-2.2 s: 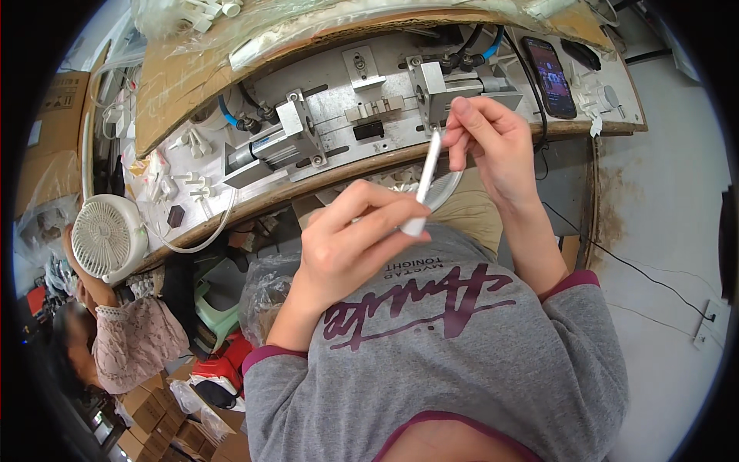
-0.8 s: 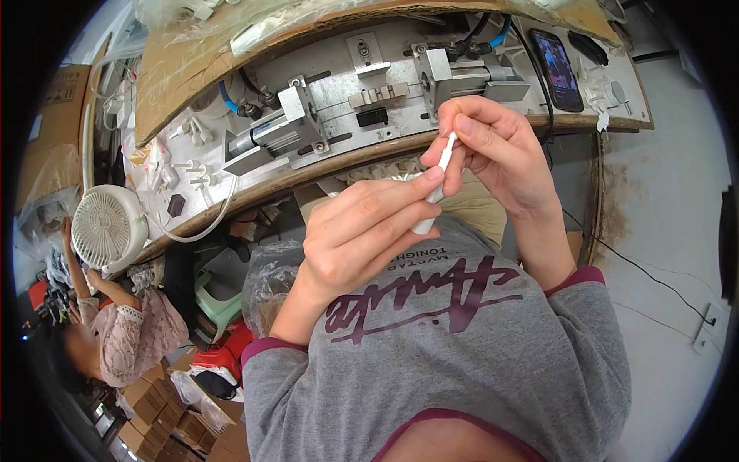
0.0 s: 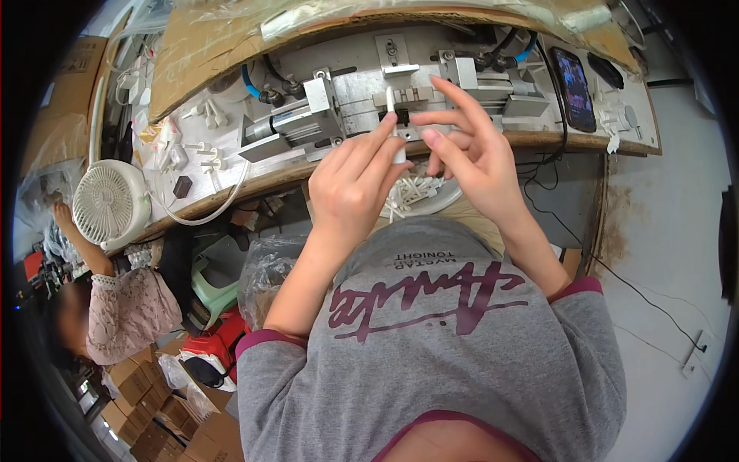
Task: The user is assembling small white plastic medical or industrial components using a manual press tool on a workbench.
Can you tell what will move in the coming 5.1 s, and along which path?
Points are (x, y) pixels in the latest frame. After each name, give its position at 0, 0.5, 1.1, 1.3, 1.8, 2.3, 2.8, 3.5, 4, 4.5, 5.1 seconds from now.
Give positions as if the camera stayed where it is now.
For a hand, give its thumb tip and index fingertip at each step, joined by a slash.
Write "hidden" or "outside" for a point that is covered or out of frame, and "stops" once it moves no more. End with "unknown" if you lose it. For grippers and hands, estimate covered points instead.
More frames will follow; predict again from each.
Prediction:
white plastic stem with cap: (394, 122) (393, 99) hidden hidden hidden hidden hidden hidden hidden hidden hidden
white plastic stem with cap: hidden hidden hidden hidden hidden hidden hidden hidden outside (391, 101) (395, 114)
white plastic stem with cap: hidden hidden hidden hidden hidden hidden hidden hidden outside outside (435, 106)
left hand: (401, 163)/(397, 138) (400, 148)/(398, 127) (428, 185)/(420, 126) (432, 193)/(423, 135) (381, 183)/(380, 145) unknown
right hand: (431, 134)/(426, 97) (420, 56)/(410, 46) outside outside outside outside outside outside outside outside (437, 142)/(442, 116)

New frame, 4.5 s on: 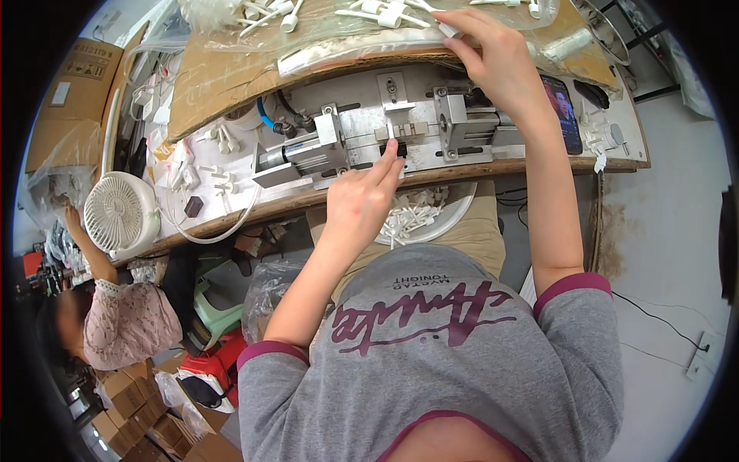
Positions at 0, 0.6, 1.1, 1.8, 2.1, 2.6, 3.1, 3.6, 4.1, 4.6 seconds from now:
white plastic stem with cap: (441, 23) (431, 139) (399, 123) (388, 125) (388, 124) hidden hidden hidden hidden hidden
white plastic stem with cap: hidden hidden hidden (383, 28) (352, 64) (384, 150) (391, 126) hidden hidden hidden
white plastic stem with cap: hidden hidden hidden hidden hidden hidden (429, 50) (394, 134) (389, 124) hidden
left hand: (394, 183)/(397, 164) (405, 158)/(396, 133) (411, 20)/(384, 12) (400, 36)/(385, 2) (375, 97)/(363, 65) (392, 182)/(389, 161) (401, 176)/(398, 159) (368, 13)/outside (375, 29)/(367, 21) (393, 185)/(392, 161)
right hand: (434, 41)/(440, 22) (432, 171)/(437, 147) (409, 170)/(408, 159) (405, 174)/(401, 164) (400, 175)/(400, 166) (438, 18)/(463, 7) (423, 58)/(433, 39) (417, 184)/(411, 169) (398, 174)/(398, 157) (379, 12)/outside

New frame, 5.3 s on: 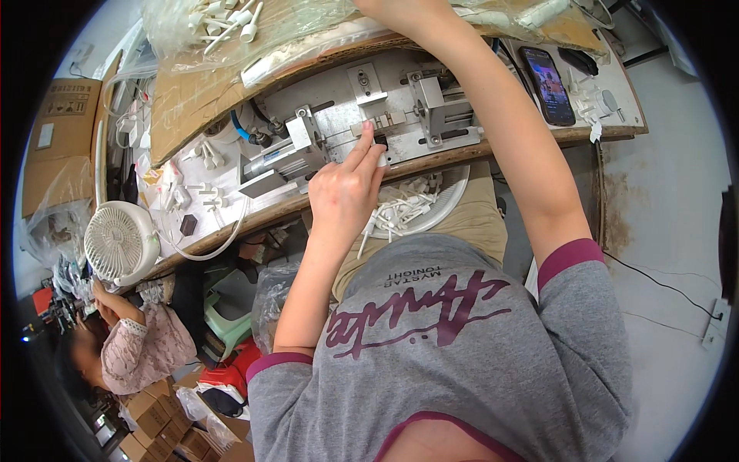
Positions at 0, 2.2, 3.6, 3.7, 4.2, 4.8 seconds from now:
white plastic stem with cap: hidden (412, 132) (370, 138) hidden hidden hidden
white plastic stem with cap: hidden (448, 127) (417, 148) (389, 150) (374, 140) (366, 180)
white plastic stem with cap: hidden hidden hidden (431, 157) (460, 134) (400, 133)
left hand: (380, 168)/(377, 152) (410, 170)/(410, 140) (413, 196)/(413, 165) (396, 186)/(393, 163) (387, 169)/(380, 149) (245, 32)/(233, 21)
right hand: outside (425, 118)/(393, 139) (392, 188)/(401, 181) (407, 177)/(401, 157) (456, 125)/(448, 101) (403, 167)/(397, 134)

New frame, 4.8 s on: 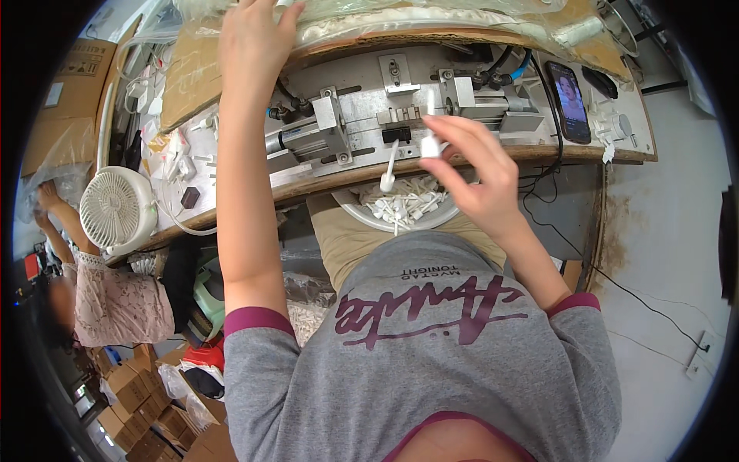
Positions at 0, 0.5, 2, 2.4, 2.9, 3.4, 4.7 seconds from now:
white plastic stem with cap: (431, 127) (393, 108) hidden hidden hidden hidden hidden
white plastic stem with cap: (281, 10) (335, 24) (396, 129) (415, 156) hidden hidden hidden
white plastic stem with cap: hidden hidden hidden (433, 25) (401, 133) (398, 120) hidden
white plastic stem with cap: hidden hidden hidden outside (437, 96) (489, 118) (394, 135)
left hand: (284, 2)/outside (362, 54)/(343, 29) (400, 161)/(399, 143) (420, 171)/(406, 137) (417, 167)/(414, 136) (405, 167)/(406, 147) (401, 167)/(400, 147)
right hand: (428, 161)/(428, 127) (409, 159)/(409, 154) outside (420, 2)/(417, 27) (427, 106)/(427, 131) (492, 106)/(461, 125) outside

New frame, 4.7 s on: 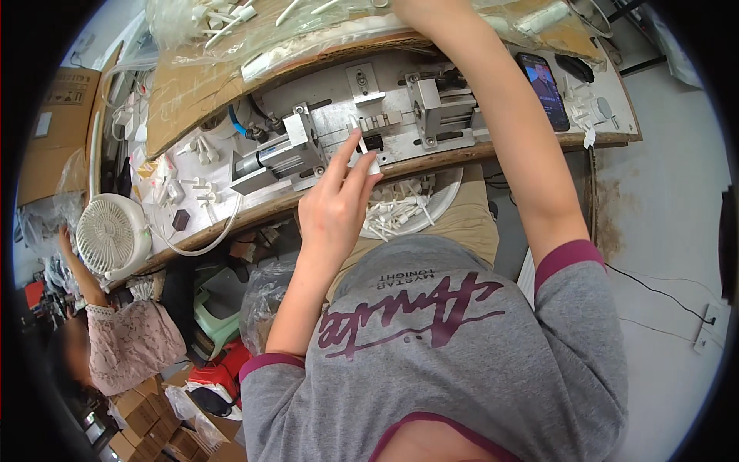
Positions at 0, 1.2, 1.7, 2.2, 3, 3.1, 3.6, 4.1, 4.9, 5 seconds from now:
white plastic stem with cap: (364, 146) (364, 123) hidden hidden hidden hidden hidden hidden hidden hidden
white plastic stem with cap: hidden (413, 42) (380, 145) (366, 130) (367, 155) hidden hidden hidden hidden hidden
white plastic stem with cap: hidden (385, 17) (351, 138) (420, 125) (365, 128) (363, 123) (367, 137) hidden hidden hidden
white plastic stem with cap: hidden hidden hidden hidden hidden hidden (312, 68) (363, 129) (364, 130) (370, 152)
left hand: (374, 176)/(370, 156) (378, 170)/(373, 149) (382, 170)/(370, 141) (377, 171)/(372, 154) (298, 6)/outside outside (339, 101)/(329, 58) (373, 176)/(370, 154) (377, 171)/(372, 155) (383, 186)/(378, 166)
right hand: outside (377, 38)/(376, 18) (394, 154)/(369, 112) (417, 144)/(419, 118) (394, 175)/(386, 162) (387, 168)/(380, 157) (373, 121)/(372, 95) outside outside outside

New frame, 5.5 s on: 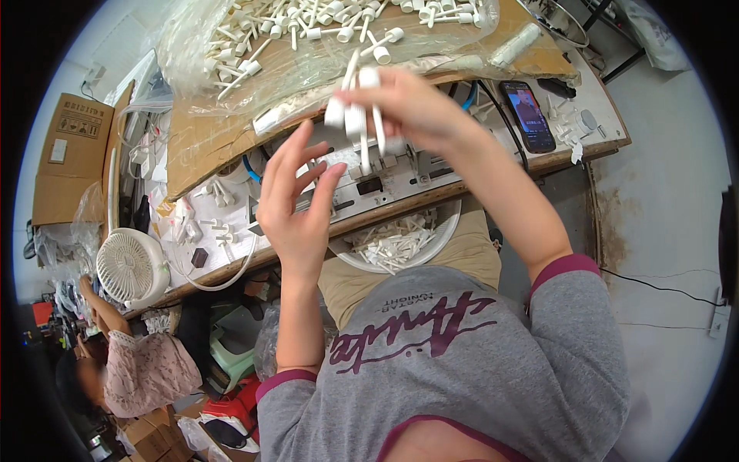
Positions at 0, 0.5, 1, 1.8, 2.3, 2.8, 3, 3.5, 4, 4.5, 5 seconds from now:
white plastic stem with cap: (342, 95) (368, 188) (363, 168) hidden hidden hidden hidden hidden hidden hidden hidden
white plastic stem with cap: (356, 106) (410, 155) (415, 179) (365, 173) (368, 186) hidden hidden hidden hidden hidden hidden
white plastic stem with cap: (374, 106) (423, 170) (431, 187) (411, 182) (415, 190) (366, 195) (365, 192) (361, 165) hidden hidden hidden
white plastic stem with cap: hidden (416, 196) (428, 210) (441, 176) (436, 211) (423, 214) (448, 183) (432, 184) (364, 188) (363, 168) (361, 162)
left hand: (333, 166)/(314, 127) (379, 213)/(372, 193) (379, 211)/(374, 191) (381, 212)/(378, 191) (390, 209)/(373, 186) (379, 222)/(375, 193) (368, 218)/(370, 197) (371, 210)/(371, 193) (371, 217)/(361, 189) (377, 207)/(372, 191) (380, 209)/(374, 192)
right hand: (334, 98)/(333, 106) (396, 150)/(400, 152) (395, 157)/(406, 177) (410, 162)/(397, 159) (400, 195)/(405, 176) (388, 218)/(397, 175) (424, 197)/(424, 163) (410, 197)/(419, 153) (374, 206)/(346, 171) (335, 63)/(352, 30) (354, 52)/(373, 31)

